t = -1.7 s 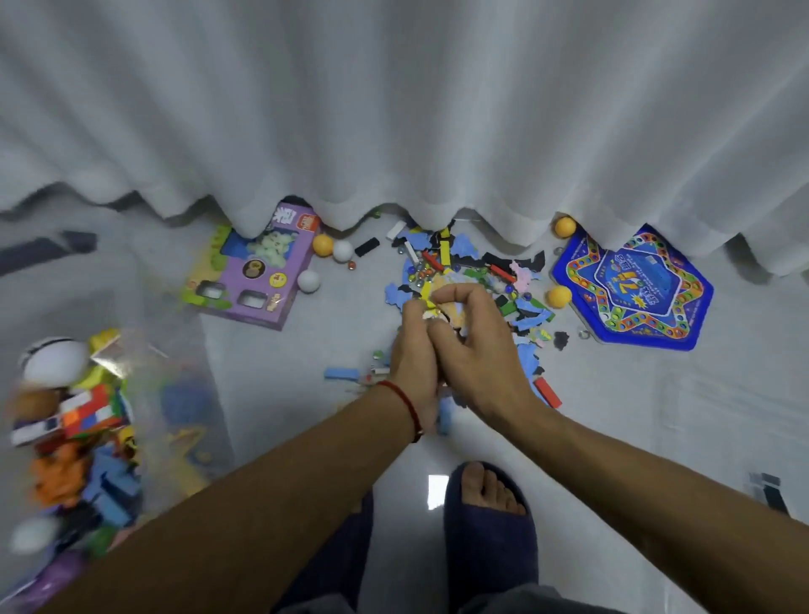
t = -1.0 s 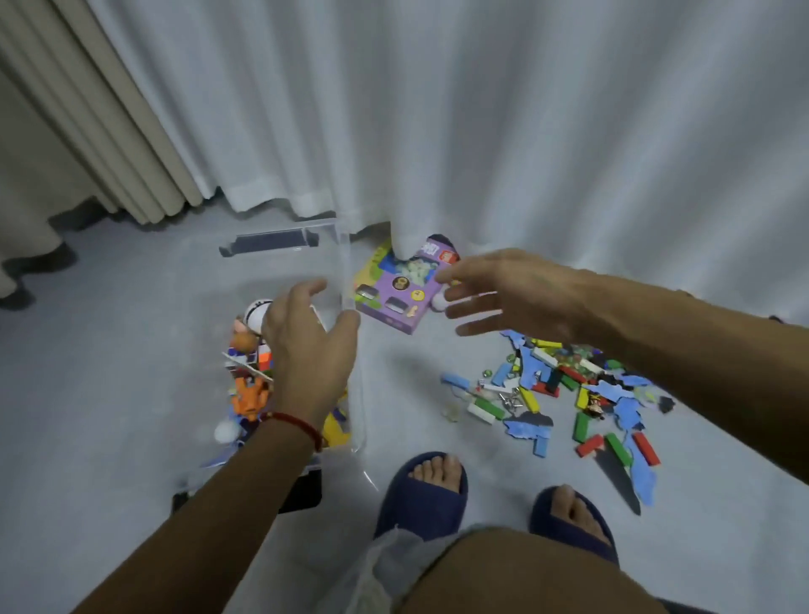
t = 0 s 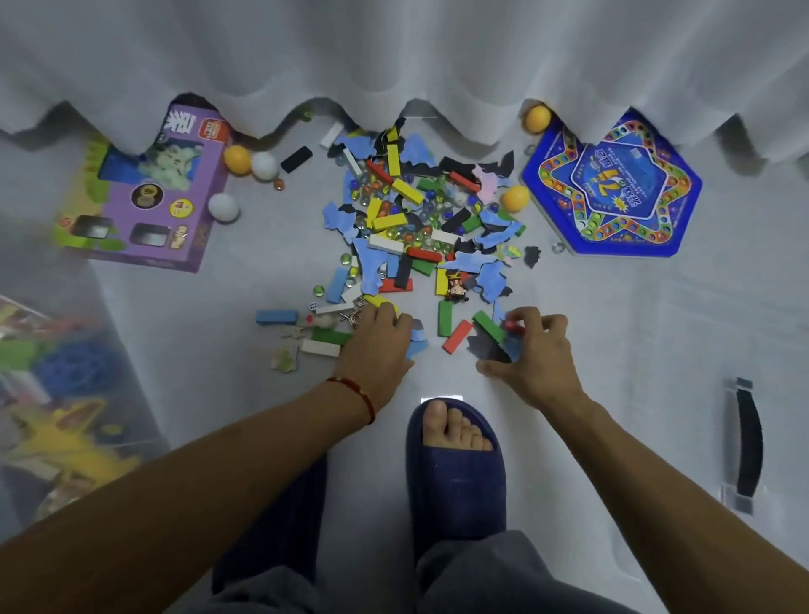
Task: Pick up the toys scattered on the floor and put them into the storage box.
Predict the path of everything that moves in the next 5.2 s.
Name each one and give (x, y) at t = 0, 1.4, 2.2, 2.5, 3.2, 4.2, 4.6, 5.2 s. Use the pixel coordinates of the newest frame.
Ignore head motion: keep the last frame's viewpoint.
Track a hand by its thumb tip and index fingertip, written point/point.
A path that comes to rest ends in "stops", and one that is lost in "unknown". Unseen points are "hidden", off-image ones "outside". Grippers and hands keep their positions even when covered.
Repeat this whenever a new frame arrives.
small blue pieces bunch: (415, 342) hidden outside hidden hidden hidden hidden hidden
gray and blue puzzle pieces bunch: (501, 344) (533, 344) outside hidden hidden hidden hidden hidden
orange ping-pong ball: (537, 119) (537, 119) (537, 119) (537, 119) (537, 119) (519, 144) (417, 191) (8, 382)
orange ping-pong ball: (514, 197) (514, 197) (514, 197) (514, 197) (514, 197) (514, 197) (514, 209) (112, 324)
dark blue ball: hidden hidden hidden hidden hidden hidden (359, 170) outside
left hand: (417, 352)/(408, 314) (360, 381)/(393, 357) outside outside (349, 194)/(352, 172) (341, 127)/(361, 116) (366, 161)/(358, 132) outside
right hand: (475, 362)/(508, 316) (522, 339)/(537, 322) outside (126, 242)/(172, 275) (509, 175)/(503, 138) (508, 148)/(519, 130) (505, 194)/(513, 193) outside

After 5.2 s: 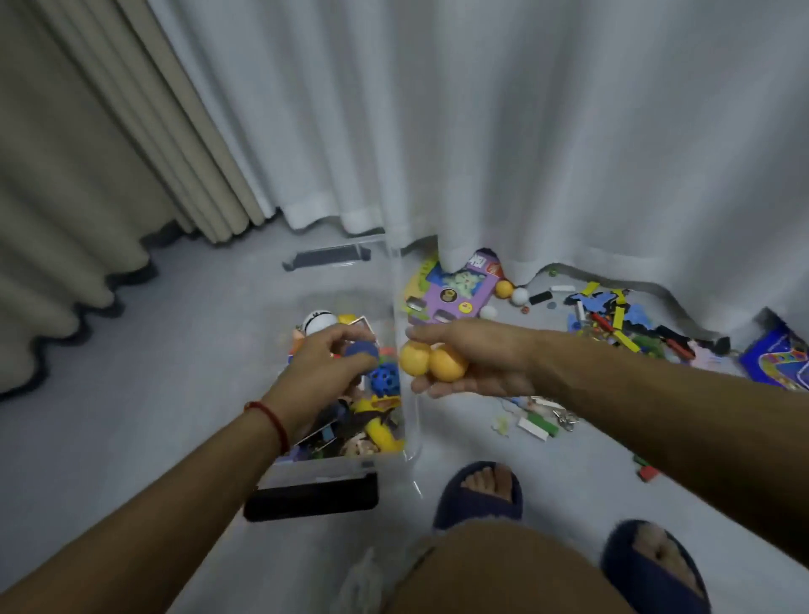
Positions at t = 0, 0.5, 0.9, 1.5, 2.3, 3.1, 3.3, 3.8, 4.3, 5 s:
orange ping-pong ball: (447, 362) (406, 400) (376, 427) (336, 464) stops
orange ping-pong ball: (416, 358) (382, 354) stops
dark blue ball: (362, 352) (346, 384) (333, 410) (313, 450) stops
light blue domino with small bits: (508, 395) (508, 395) (508, 395) (511, 402) hidden hidden (506, 387) (402, 369) hidden hidden
green and white dominoes bunch: (537, 425) (537, 425) (537, 425) (527, 422) (535, 409) (537, 421) (549, 403) (501, 336) hidden hidden
left hand: (373, 364)/(378, 345) (452, 368)/(474, 355) (522, 410)/(523, 389) (519, 428)/(514, 396) (514, 411)/(501, 393) (509, 391)/(503, 376) (515, 386)/(507, 376) (408, 332)/(411, 335) (436, 318)/(428, 297) (504, 325)/(498, 302)
right hand: (409, 333)/(406, 352) (544, 338)/(544, 353) (599, 442)/(593, 413) (531, 430)/(528, 395) (543, 414)/(542, 397) (560, 422)/(548, 401) (564, 411)/(549, 397) (483, 315)/(472, 326) (547, 304)/(550, 318) (527, 302)/(518, 281)

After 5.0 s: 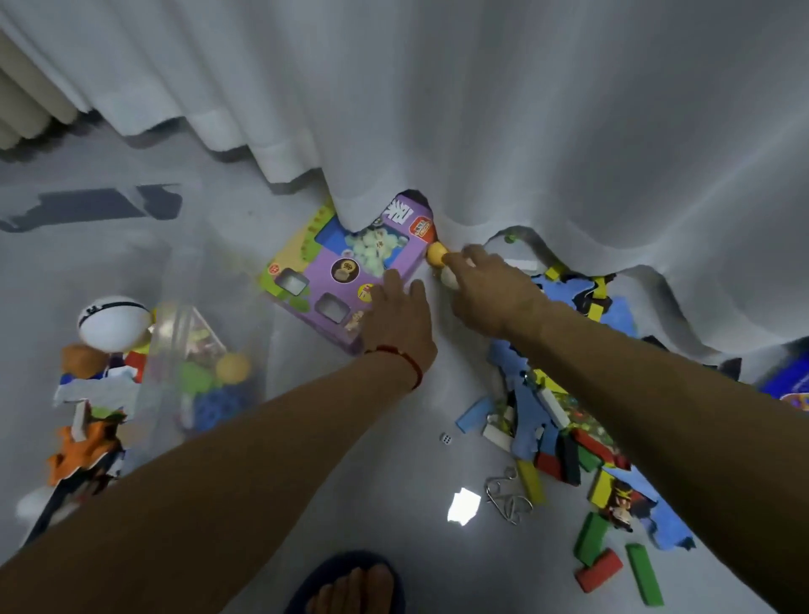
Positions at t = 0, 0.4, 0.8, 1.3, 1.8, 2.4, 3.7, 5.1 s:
orange ping-pong ball: (436, 254) (434, 255) (467, 287) (446, 332) (422, 386) (245, 321) hidden (160, 358)
white ping-pong ball: (413, 313) (420, 317) (426, 320) (389, 351) (385, 379) (87, 397) hidden (87, 487)
white ping-pong ball: (450, 276) (451, 298) (453, 321) hidden hidden (228, 387) hidden (109, 547)
blue puzzle piece with small bits: (527, 415) (527, 415) (527, 415) hidden hidden hidden (528, 419) (453, 403)
blue and black puzzle pieces bunch: (670, 525) (670, 525) (670, 525) (670, 525) (670, 525) (670, 525) (632, 484) (691, 509)
left hand: (417, 329)/(413, 290) (405, 308)/(409, 281) (435, 328)/(414, 310) (397, 360)/(390, 341) (397, 378)/(380, 377) outside/(11, 396) (536, 458)/(532, 406) (466, 448)/(466, 428)
right hand: (456, 294)/(448, 256) (440, 267)/(442, 235) (474, 296)/(477, 271) (479, 381)/(445, 319) (430, 390)/(396, 365) (109, 391)/(143, 375) (589, 505)/(644, 453) (681, 548)/(638, 492)

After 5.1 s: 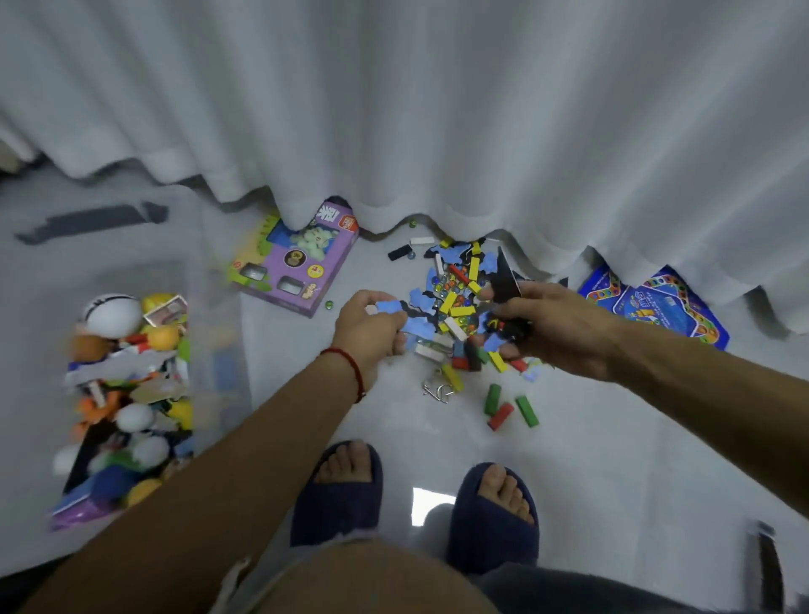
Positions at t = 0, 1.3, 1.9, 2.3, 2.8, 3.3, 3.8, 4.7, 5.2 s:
yellow domino and wire puzzle bunch: (451, 376) (451, 376) (448, 400) (443, 392) (402, 361) (18, 428) hidden hidden hidden
red and green dominoes bunch: (504, 411) (504, 411) (496, 398) (511, 401) (487, 390) (77, 356) hidden hidden hidden
left hand: (399, 317)/(397, 304) (445, 412)/(448, 368) (434, 401)/(442, 390) (434, 395)/(437, 387) (406, 372)/(396, 365) outside/(7, 402) (337, 329)/(338, 302) (392, 262)/(393, 258) (399, 255)/(396, 255)
right hand: (494, 312)/(478, 301) (475, 428)/(498, 377) (478, 406)/(487, 379) (520, 379)/(496, 379) (474, 368)/(457, 372) (49, 315)/(71, 335) (513, 315)/(516, 324) (417, 251)/(408, 236) (426, 253)/(417, 242)

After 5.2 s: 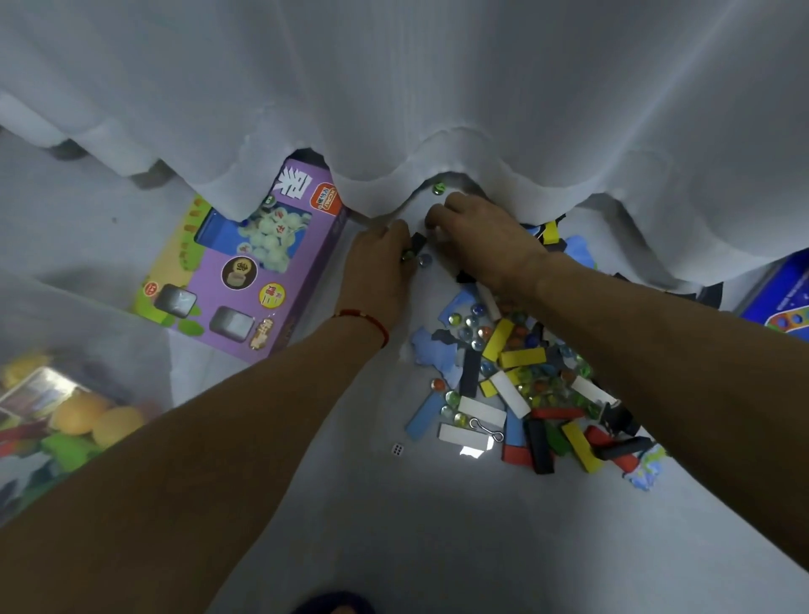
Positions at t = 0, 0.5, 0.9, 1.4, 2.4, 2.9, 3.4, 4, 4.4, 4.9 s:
black domino: (416, 244) (436, 261) (422, 277) (301, 315) (259, 484) outside hidden hidden hidden hidden
yellow dominoes and dark puzzle piece bunch: (547, 270) (547, 270) (547, 270) (547, 270) (547, 270) (547, 270) (547, 270) (547, 270) (547, 270) (537, 248)
left hand: (408, 254)/(403, 254) (421, 271)/(421, 261) (408, 290)/(411, 287) (289, 316)/(308, 306) (278, 448)/(284, 480) outside unknown
right hand: (456, 240)/(441, 221) (462, 207)/(444, 189) (461, 217)/(453, 208) (403, 295)/(408, 326) (400, 444)/(414, 442) (201, 564)/(219, 597) unknown

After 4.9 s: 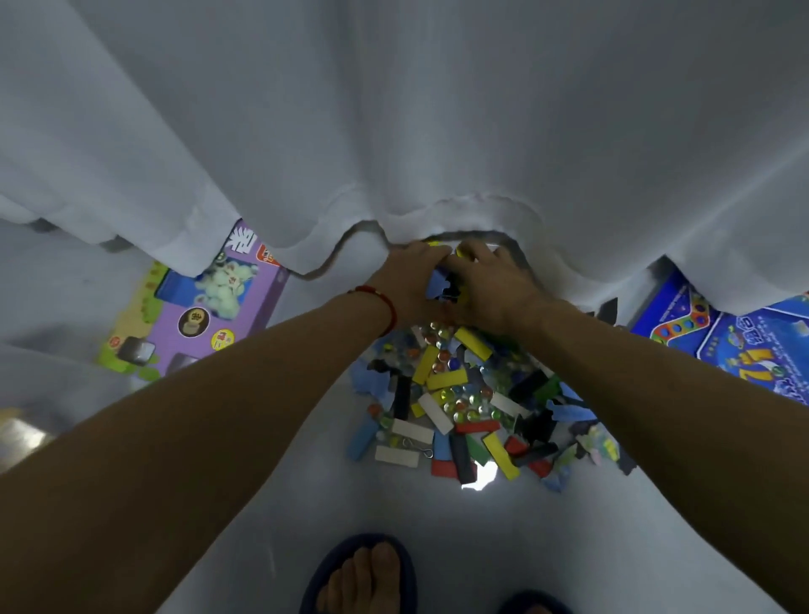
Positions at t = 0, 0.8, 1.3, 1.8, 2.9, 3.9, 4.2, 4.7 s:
dark-backed blue puzzle pieces: (437, 284) (441, 273) (204, 400) hidden hidden hidden hidden hidden
yellow dominoes and dark puzzle piece bunch: (458, 281) (478, 277) (365, 323) hidden hidden hidden hidden hidden
blue and white dominoes bunch: (378, 447) (378, 447) hidden hidden (406, 446) (380, 429) (379, 427) (356, 440)
red and black dominoes bunch: (531, 454) (531, 454) hidden hidden (533, 432) (536, 428) (535, 445) (521, 475)
left hand: (450, 310)/(443, 260) (437, 279)/(454, 273) (213, 383)/(229, 364) outside (420, 458)/(408, 400) (386, 449)/(386, 421) (383, 450)/(378, 414) (357, 439)/(345, 413)
right hand: (437, 314)/(440, 260) (462, 287)/(466, 258) (377, 355)/(368, 325) outside (519, 454)/(519, 406) (542, 449)/(541, 422) (548, 464)/(542, 430) (538, 484)/(523, 458)

